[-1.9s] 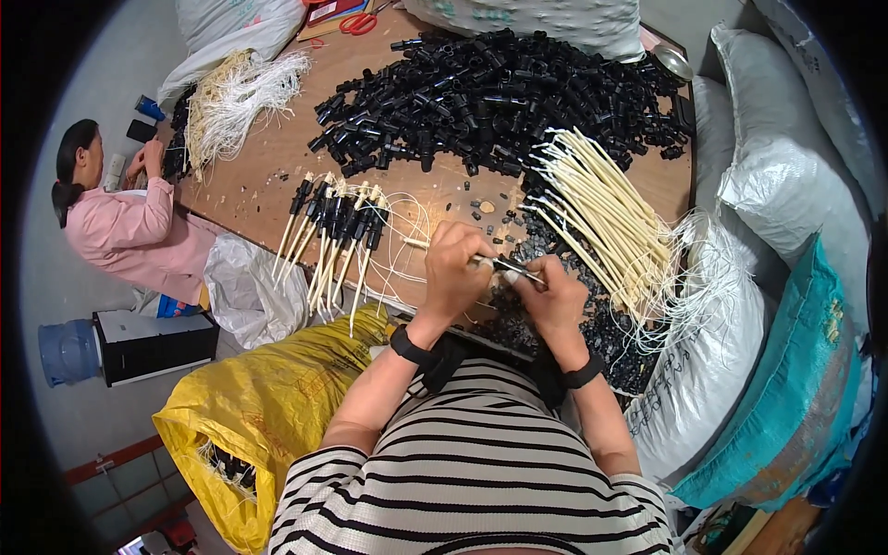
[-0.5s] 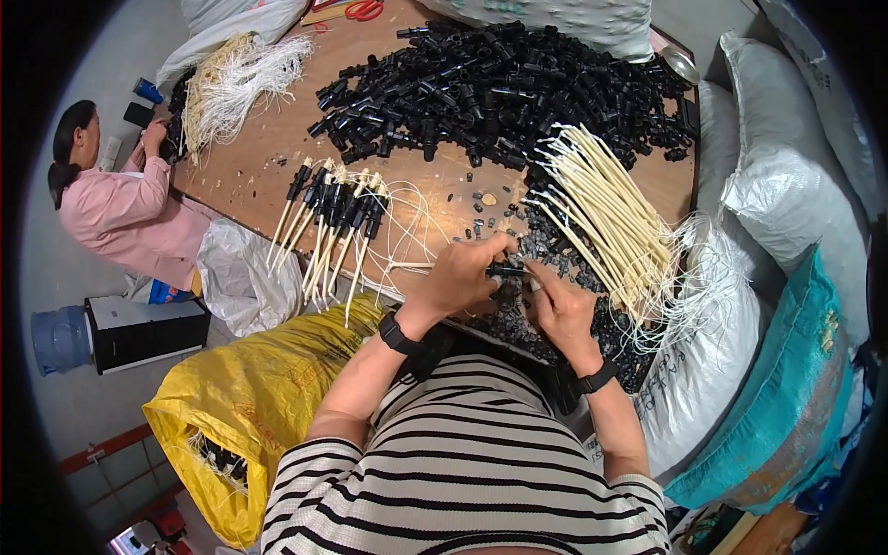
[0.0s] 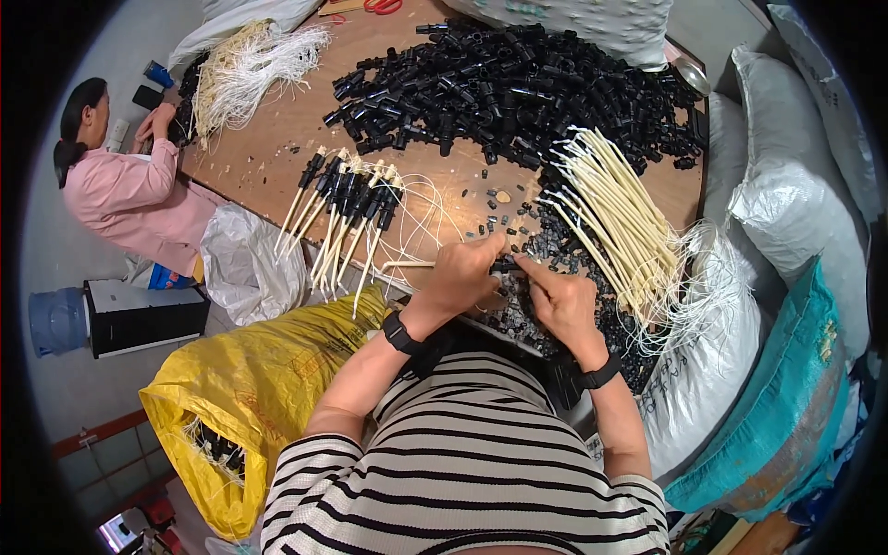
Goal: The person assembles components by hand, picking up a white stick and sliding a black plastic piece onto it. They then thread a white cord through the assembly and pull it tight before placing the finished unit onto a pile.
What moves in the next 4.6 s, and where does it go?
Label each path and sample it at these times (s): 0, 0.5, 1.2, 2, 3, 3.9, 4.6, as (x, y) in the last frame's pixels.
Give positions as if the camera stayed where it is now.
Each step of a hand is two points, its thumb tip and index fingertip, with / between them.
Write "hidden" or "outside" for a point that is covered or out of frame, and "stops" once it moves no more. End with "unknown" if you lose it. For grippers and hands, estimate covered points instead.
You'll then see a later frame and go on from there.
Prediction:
cream stick with black fitting and cord: (466, 265) (464, 268) (445, 257) (355, 209) hidden hidden hidden
cream stick with white cord: hidden hidden hidden hidden (553, 253) (581, 248) (551, 276)
black plastic fitting: hidden hidden hidden hidden (478, 198) (492, 170) (502, 241)
left hand: (493, 270)/(498, 251) (489, 272)/(496, 253) (476, 261)/(480, 248) (405, 169)/(410, 138) (469, 210)/(475, 191) (482, 190)/(500, 180) (495, 245)/(509, 235)
right hand: (538, 282)/(520, 257) (533, 282)/(517, 257) (524, 271)/(517, 250) (524, 278)/(520, 261) (562, 268)/(558, 256) (581, 257)/(578, 239) (538, 275)/(536, 258)

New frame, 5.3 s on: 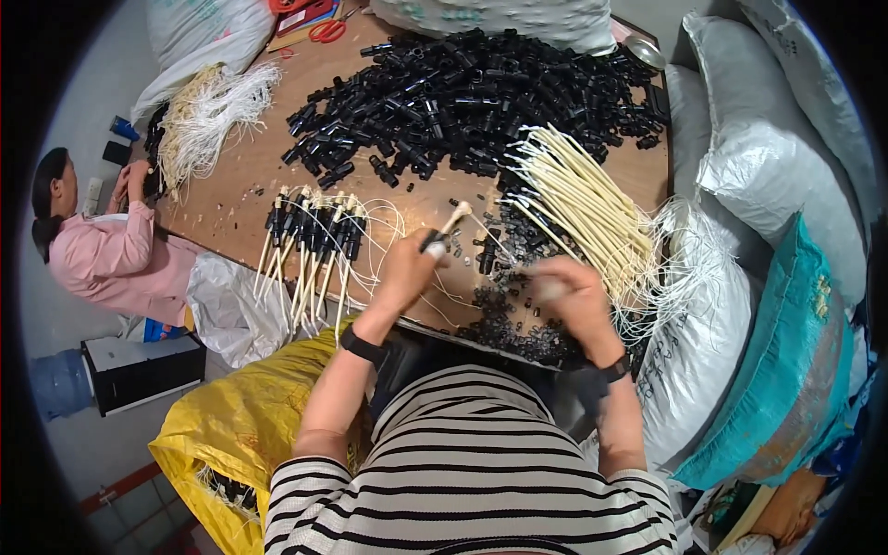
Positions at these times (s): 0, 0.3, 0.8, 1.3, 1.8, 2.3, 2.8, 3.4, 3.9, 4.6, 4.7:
cream stick with white cord: (425, 247) (443, 266) (443, 278) (432, 283) (472, 278) (480, 276) (476, 273) (464, 269) (456, 268) (338, 274) (299, 263)
black plastic fitting: (430, 243) (456, 260) (471, 272) (466, 282) (491, 277) (498, 277) (490, 274) (478, 268) (484, 271) (364, 240) (310, 225)
left hand: (445, 258)/(445, 248) (456, 269)/(462, 257) (456, 278)/(477, 260) (460, 280)/(474, 271) (409, 194)/(410, 173) (486, 266)/(496, 260) (484, 266)/(489, 261) (466, 261)/(467, 257) (471, 276)/(488, 258) (367, 238)/(366, 224) (314, 227)/(306, 214)
right hand: (529, 289)/(525, 280) (487, 290)/(484, 277) (495, 283)/(492, 269) (489, 287)/(481, 268) (505, 275)/(499, 267) (502, 270)/(498, 261) (499, 276)/(496, 264) (493, 285)/(493, 269) (507, 282)/(500, 265) (511, 253)/(509, 242) (489, 271)/(487, 259)

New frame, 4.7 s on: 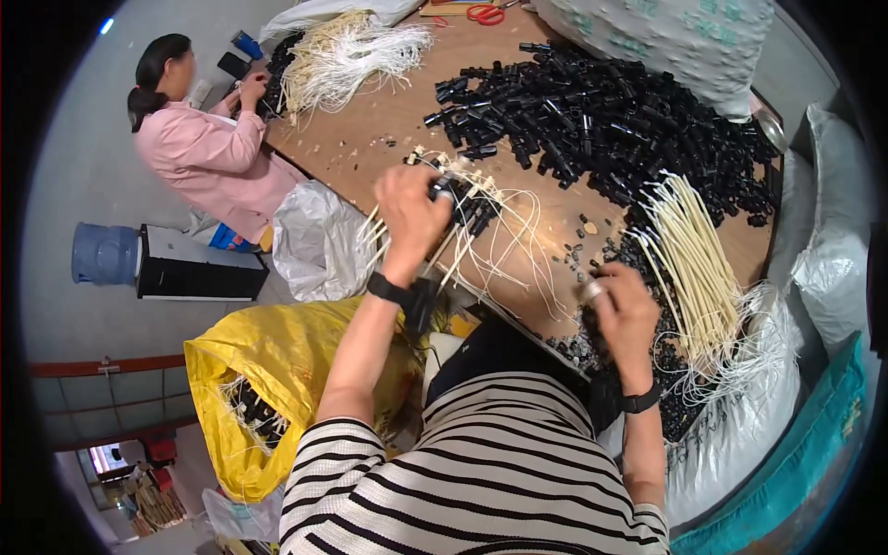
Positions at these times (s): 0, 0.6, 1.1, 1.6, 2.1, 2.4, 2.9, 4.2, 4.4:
black plastic fitting: hidden hidden (559, 238) (604, 299) (534, 240) (580, 271) (574, 282) (564, 300) (565, 300)
cream stick with white cord: hidden (656, 291) (612, 299) (575, 295) (522, 247) (575, 272) (561, 281) (539, 289) (538, 288)
left hand: (442, 193)/(438, 179) (598, 263)/(616, 251) (551, 247)/(569, 236) (587, 299)/(617, 290) (538, 251)/(541, 247) (581, 276)/(585, 274) (554, 282)/(579, 271) (550, 310)/(585, 281) (551, 304)/(580, 278)
right hand: (597, 290)/(599, 279) (665, 308)/(671, 306) (627, 318)/(625, 301) (621, 300)/(630, 281) (718, 306)/(693, 314) (585, 310)/(589, 294) (599, 300)/(599, 287) (579, 307)/(578, 294) (578, 312)/(575, 294)

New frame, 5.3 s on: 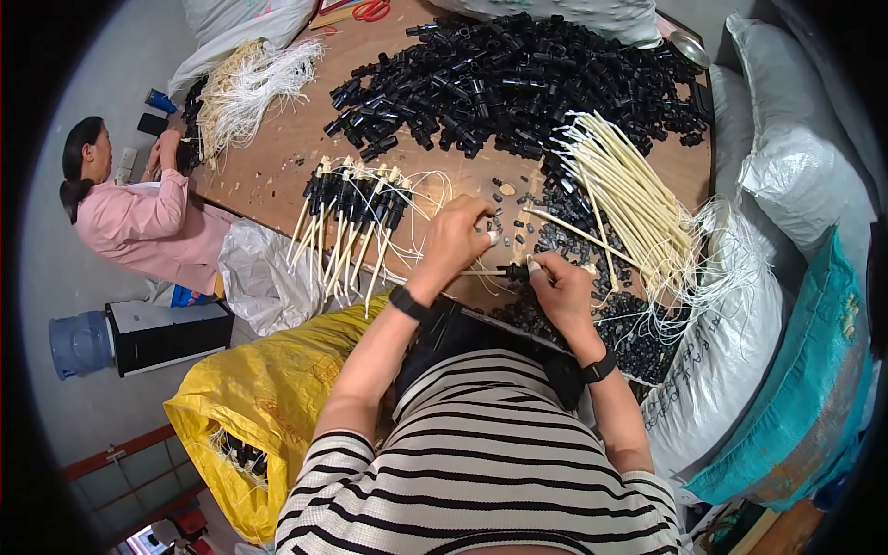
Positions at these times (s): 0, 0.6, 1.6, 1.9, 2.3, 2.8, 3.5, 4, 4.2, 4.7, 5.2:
black plastic fitting: (520, 273) (522, 269) (510, 259) (515, 269) (354, 185) hidden hidden hidden hidden hidden hidden
cream stick with white cord: (508, 272) (503, 272) (497, 259) (485, 266) (350, 209) (359, 206) hidden hidden hidden hidden hidden
cream stick with white cord: (586, 237) (586, 237) (586, 237) (586, 237) (586, 237) (587, 231) (569, 219) (589, 228) (592, 237) (549, 253) (490, 259)
black plastic fitting: hidden hidden hidden hidden hidden hidden (522, 196) (525, 193) (521, 199) (511, 238) (513, 254)
black plastic fitting: hidden hidden hidden hidden hidden (470, 160) (434, 184) stops
left hand: (484, 233)/(490, 218) (516, 254)/(532, 218) (501, 269)/(523, 247) (505, 275)/(518, 254) (380, 197)/(370, 167) (457, 179)/(470, 144) (326, 228)/(320, 201) (511, 199)/(518, 176) (510, 206)/(524, 186) (496, 228)/(514, 222) (518, 260)/(533, 241)
right hand: (532, 272)/(528, 260) (529, 260)/(521, 260) (545, 277)/(531, 254) (525, 270)/(537, 254) (517, 290)/(514, 266) (599, 245)/(605, 239) (587, 238)/(588, 228) (594, 240)/(596, 230) (595, 255)/(592, 239) (562, 267)/(556, 246) (568, 257)/(572, 235)

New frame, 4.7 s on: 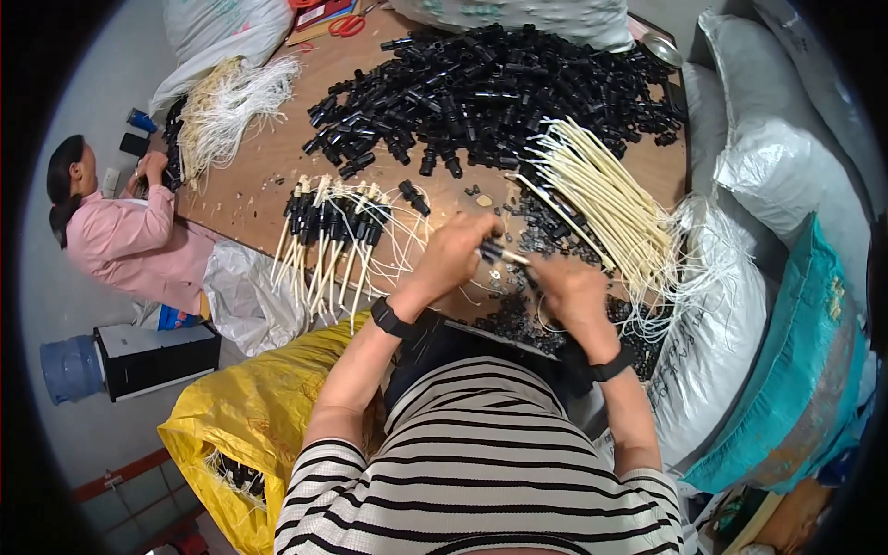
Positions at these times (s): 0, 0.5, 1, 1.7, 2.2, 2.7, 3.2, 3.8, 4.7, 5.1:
cream stick with white cord: (523, 261) (465, 269) (455, 262) (460, 276) (437, 282) (459, 299) (483, 294) (493, 287) (477, 274) (468, 273)
black plastic fitting: (487, 248) (490, 264) (471, 249) (487, 273) (482, 278) (495, 298) (500, 288) (516, 288) (514, 276) (511, 271)
left hand: (472, 239)/(489, 232) (496, 269)/(509, 250) (485, 258)/(487, 251) (471, 278)/(491, 260) (476, 288)/(499, 259) (483, 285)/(488, 281) (456, 262)/(465, 249) (448, 236)/(454, 217) (510, 257)/(514, 238) (501, 261)/(514, 245)
right hand: (539, 274)/(532, 253) (544, 263)/(547, 241) (502, 285)/(496, 260) (509, 279)/(506, 267) (500, 285)/(489, 266) (507, 291)/(502, 276) (516, 284)/(511, 275) (527, 279)/(526, 279) (521, 266)/(515, 261) (528, 269)/(523, 264)

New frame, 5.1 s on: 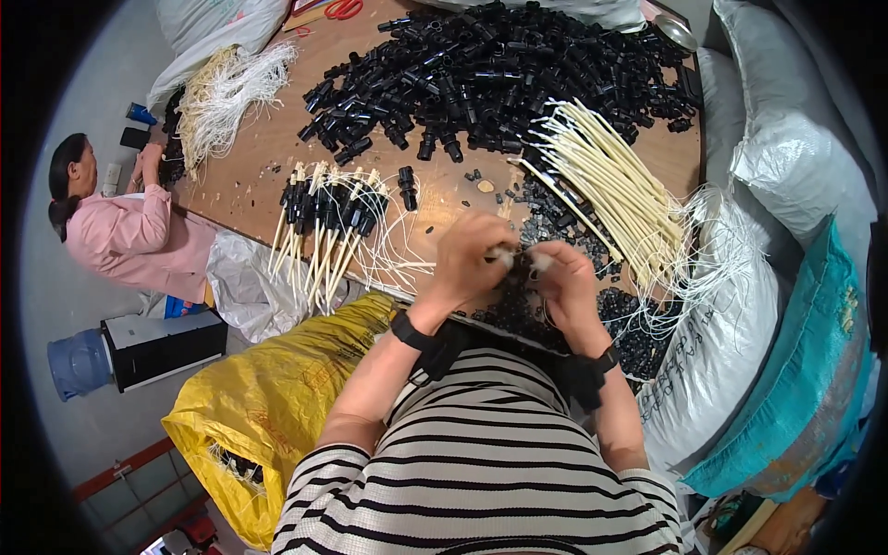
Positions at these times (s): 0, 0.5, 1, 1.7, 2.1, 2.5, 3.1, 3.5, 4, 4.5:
cream stick with white cord: (469, 264) (454, 264) (437, 265) (320, 225) hidden hidden hidden hidden hidden hidden
black plastic fitting: (516, 261) (503, 258) (485, 256) (336, 193) hidden hidden hidden hidden hidden hidden
black plastic fitting: (408, 189) (408, 189) (408, 189) (408, 189) (421, 196) (433, 202) (455, 245) (467, 263) (461, 251) (493, 268)
cream stick with white cord: (574, 205) (574, 205) (574, 205) (574, 205) (568, 210) (517, 224) (504, 255) (485, 265) (444, 252) (475, 276)
left hand: (506, 250)/(519, 234) (496, 263)/(507, 245) (482, 262)/(489, 248) (347, 207)/(334, 173) (424, 197)/(427, 186) (437, 215)/(452, 190) (452, 245)/(479, 228) (481, 282)/(500, 259) (472, 252)/(480, 234) (497, 267)/(507, 242)
right hand: (533, 259)/(529, 254) (541, 276)/(520, 253) (512, 266)/(502, 247) (485, 275)/(486, 253) (591, 232)/(599, 224) (555, 258)/(553, 244) (539, 264)/(542, 249) (529, 255)/(528, 243) (555, 234)/(542, 217) (522, 254)/(545, 206)

